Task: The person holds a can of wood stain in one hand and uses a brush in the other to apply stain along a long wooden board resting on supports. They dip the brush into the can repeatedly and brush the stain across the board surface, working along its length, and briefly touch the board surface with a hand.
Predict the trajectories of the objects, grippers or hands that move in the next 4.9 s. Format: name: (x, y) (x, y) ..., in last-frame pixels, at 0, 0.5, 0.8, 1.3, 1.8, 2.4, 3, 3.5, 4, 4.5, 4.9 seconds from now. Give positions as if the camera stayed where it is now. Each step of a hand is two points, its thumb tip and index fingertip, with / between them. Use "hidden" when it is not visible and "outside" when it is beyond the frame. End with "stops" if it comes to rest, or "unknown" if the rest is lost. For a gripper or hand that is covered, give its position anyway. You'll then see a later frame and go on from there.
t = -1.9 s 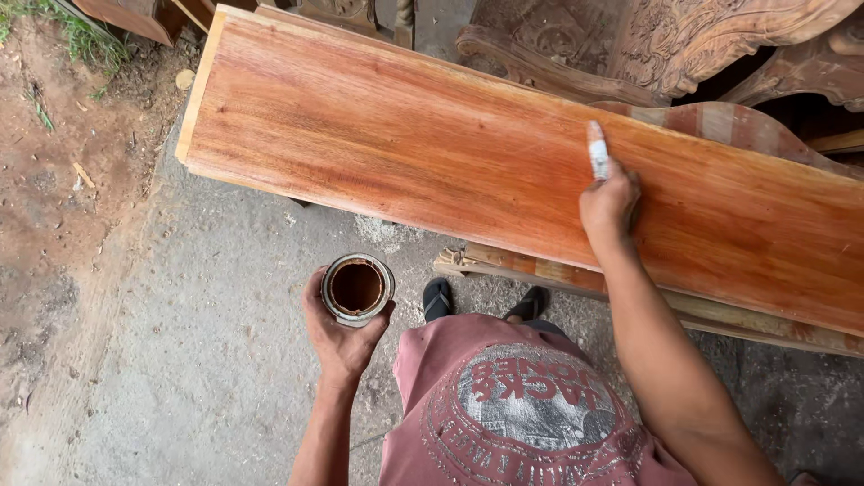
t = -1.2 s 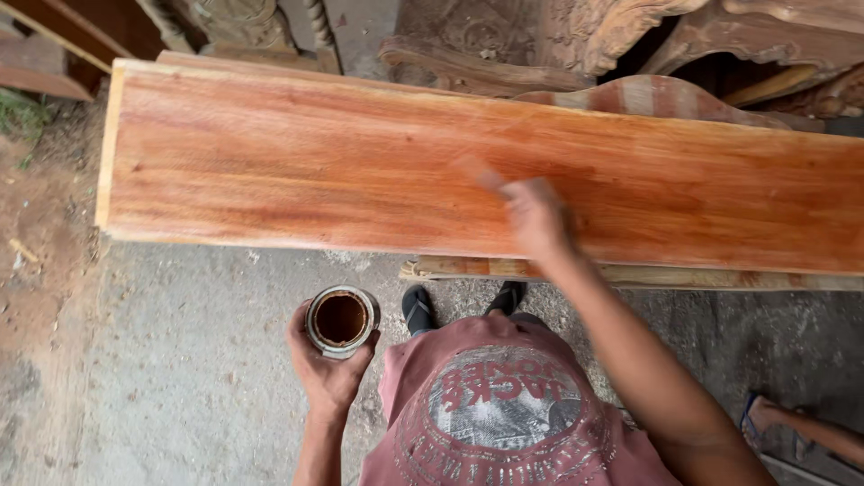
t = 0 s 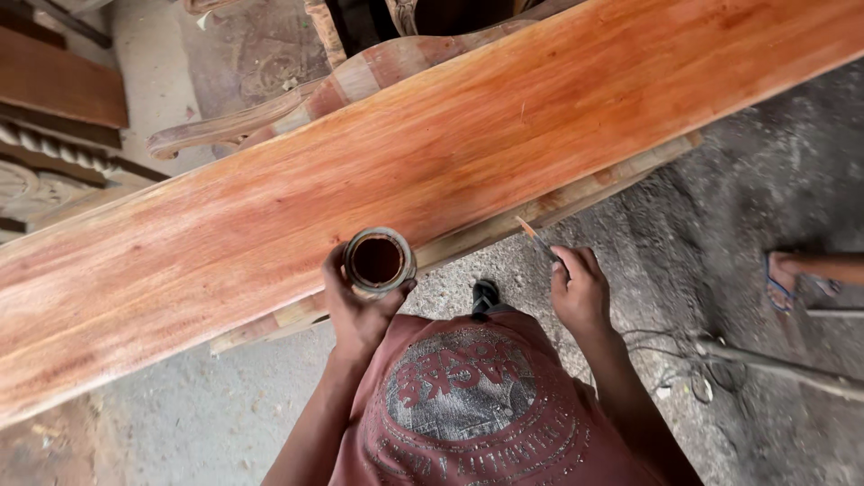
open can of wood stain: (379, 262) (446, 226) (446, 213) (412, 218) (426, 209) (476, 215) (474, 210) (429, 180) (431, 174) stops
narrow blade-like stain brush: (541, 244) (517, 226) (506, 203) (630, 264) (624, 229) (496, 213) (520, 223) (560, 223) (537, 211) (515, 226) (514, 232)
left hand: (410, 283)/(345, 245) (457, 245)/(423, 200) (457, 238)/(421, 185) (438, 242)/(389, 195) (449, 238)/(411, 184) (468, 243)/(462, 179) (472, 239)/(458, 176) (454, 212)/(410, 158) stops
right hand: (556, 267)/(554, 249) (548, 238)/(532, 221) (544, 218)/(537, 203) (640, 274)/(642, 271) (631, 253)/(634, 239) (513, 231)/(509, 217) (546, 228)/(548, 222) (577, 236)/(580, 229) (550, 240)/(547, 219) (539, 252)/(536, 229) (538, 253)/(532, 235)

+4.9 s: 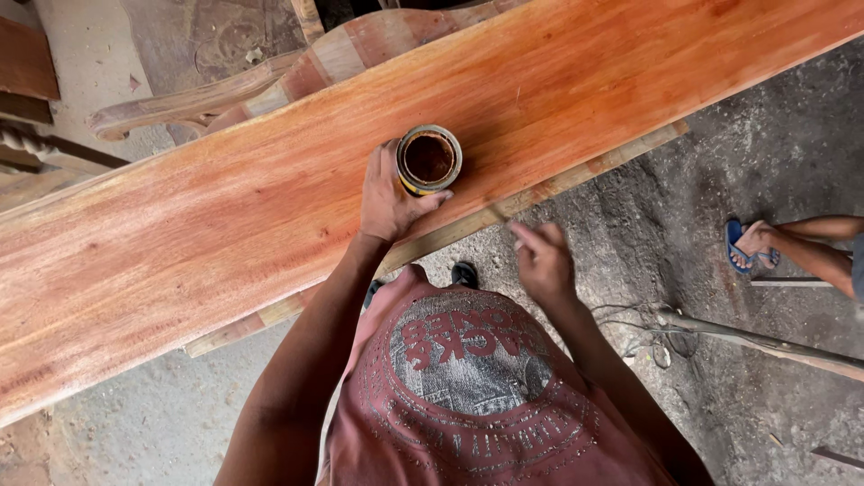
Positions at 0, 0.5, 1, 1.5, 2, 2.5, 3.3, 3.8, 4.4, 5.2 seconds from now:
narrow blade-like stain brush: (504, 219) (507, 212) (485, 225) (528, 197) (510, 211) (548, 191) (552, 183) (547, 186) (573, 178) (578, 167)
right hand: (528, 240)/(522, 221) (519, 238)/(518, 215) (517, 249)/(509, 224) (534, 238)/(529, 216) (535, 234)/(535, 211) (549, 232)/(540, 209) (561, 220)/(561, 200) (559, 221)/(556, 197) (565, 220)/(560, 200) (571, 209)/(574, 189)

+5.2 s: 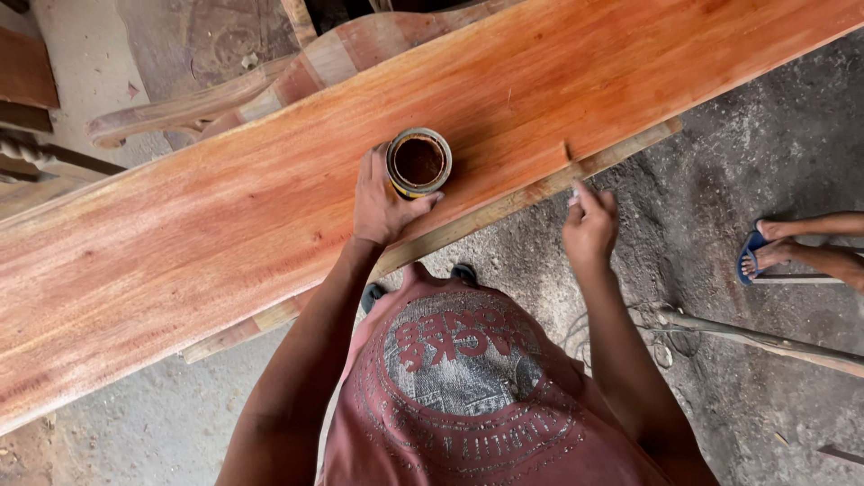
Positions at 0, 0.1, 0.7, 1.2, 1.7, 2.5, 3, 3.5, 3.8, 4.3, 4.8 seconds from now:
open can of wood stain: (419, 163) (417, 162) (418, 161) (421, 161) (418, 161) (412, 163) (411, 162) (308, 318) (310, 340) (232, 364) (249, 282)
narrow blade-like stain brush: (572, 166) (538, 189) (554, 181) (548, 181) (593, 162) (591, 167) (502, 221) (519, 240) (460, 256) (392, 285) (384, 277)
left hand: (439, 196)/(393, 142) (439, 196)/(392, 142) (440, 195)/(393, 141) (440, 195)/(394, 140) (438, 194)/(393, 140) (435, 194)/(389, 143) (433, 194)/(388, 143) (352, 320)/(290, 299) (354, 351)/(287, 329) (270, 379)/(217, 345) (273, 307)/(202, 272)
right hand: (566, 209)/(569, 188) (557, 219)/(557, 199) (558, 217)/(552, 198) (548, 221)/(536, 197) (600, 189)/(602, 168) (581, 205)/(578, 188) (532, 233)/(520, 219) (539, 258)/(533, 243) (480, 268)/(473, 255) (410, 303)/(408, 287) (410, 302)/(394, 283)

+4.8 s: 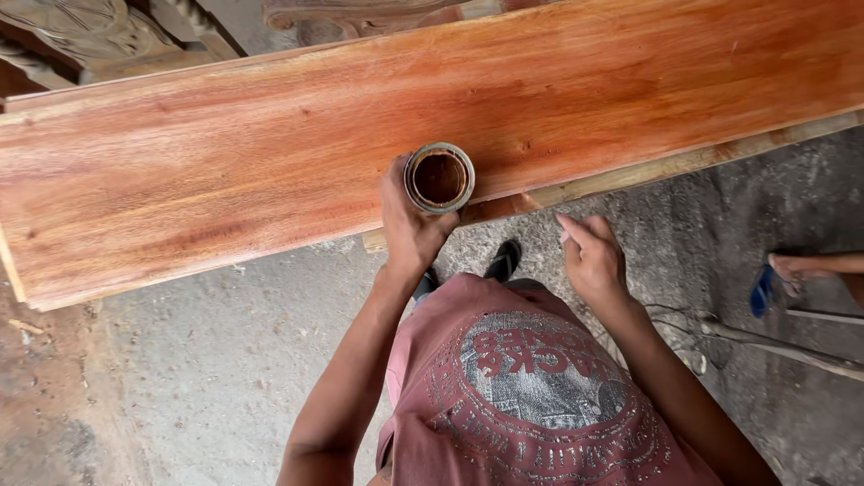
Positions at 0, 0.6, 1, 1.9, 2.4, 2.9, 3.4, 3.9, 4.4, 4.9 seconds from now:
open can of wood stain: (440, 178) (444, 179) (444, 179) (444, 178) (443, 178) (441, 180) (438, 181) (443, 179) (461, 175) (461, 175)
narrow blade-like stain brush: (548, 208) (570, 173) (535, 169) (563, 168) (544, 160) (530, 162) (573, 164) (494, 203) (541, 196) (549, 188)
left hand: (450, 211)/(403, 157) (460, 208)/(410, 158) (462, 209)/(411, 156) (460, 210)/(413, 154) (458, 210)/(413, 154) (458, 211)/(411, 154) (455, 214)/(411, 158) (457, 216)/(411, 154) (381, 154)/(378, 115) (375, 209)/(364, 163)
right hand: (571, 237)/(560, 215) (583, 200)/(574, 179) (555, 208)/(546, 183) (565, 206)/(554, 179) (562, 192)/(553, 166) (555, 196)/(547, 173) (565, 207)/(564, 186) (526, 228)/(519, 206) (557, 227)/(556, 206) (560, 218)/(560, 196)

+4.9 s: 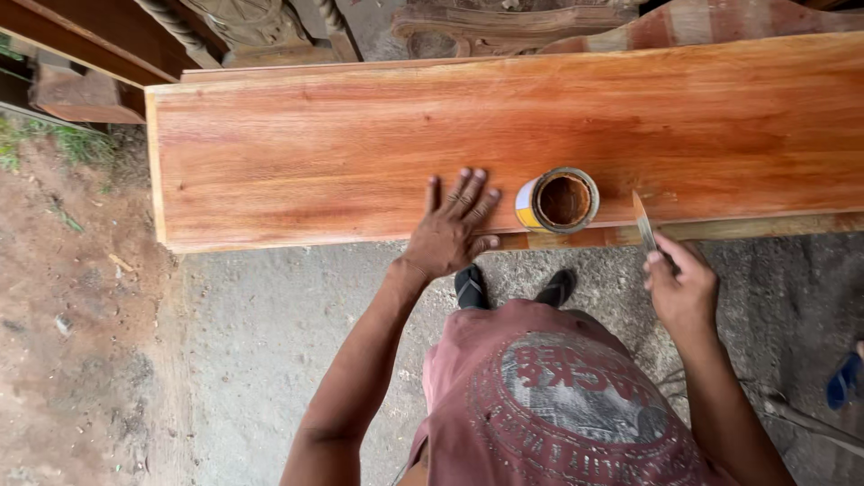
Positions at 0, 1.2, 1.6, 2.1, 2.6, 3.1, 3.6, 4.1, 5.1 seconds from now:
open can of wood stain: (558, 201) (592, 211) (593, 211) (576, 215) (573, 222) (668, 168) (657, 156) (653, 158) (661, 159)
narrow blade-like stain brush: (645, 228) hidden (644, 218) (634, 253) (771, 266) outside (858, 150) (825, 156) (828, 207)
left hand: (466, 218)/(468, 174) (590, 245)/(601, 170) (585, 247)/(592, 169) (576, 247)/(579, 177) (614, 255)/(588, 185) (733, 199)/(699, 141) (712, 182)/(681, 120) (704, 183)/(676, 124) (710, 185)/(687, 124)
right hand: (653, 260)/(656, 238) (617, 234)/(630, 211) (687, 231)/(687, 222) (672, 268)/(670, 255) (782, 297)/(786, 288) outside outside (835, 191)/(841, 170) (844, 240)/(841, 219)

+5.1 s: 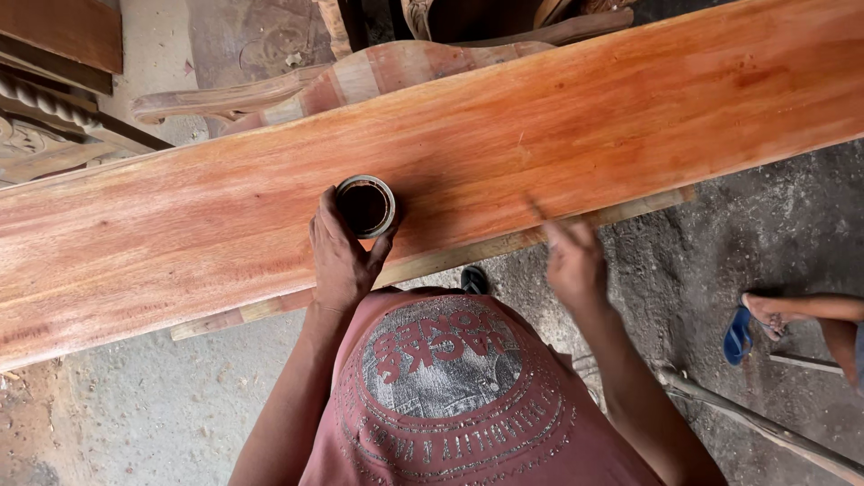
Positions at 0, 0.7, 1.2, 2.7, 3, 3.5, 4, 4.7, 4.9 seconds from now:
open can of wood stain: (366, 208) (362, 208) (359, 208) (457, 187) stops
narrow blade-like stain brush: (541, 216) (597, 183) (603, 185) (643, 157) (610, 162) (587, 190) (633, 167) (600, 199) (612, 186)
left hand: (391, 231)/(329, 187) (386, 233)/(328, 189) (383, 232)/(325, 189) (484, 213)/(437, 160) stops
right hand: (559, 244)/(554, 225) (611, 205)/(617, 198) (604, 212)/(603, 199) (645, 188)/(643, 168) (613, 199)/(612, 176) (616, 206)/(614, 188) (637, 196)/(636, 185) (634, 217)/(634, 199) (632, 214)/(625, 193)

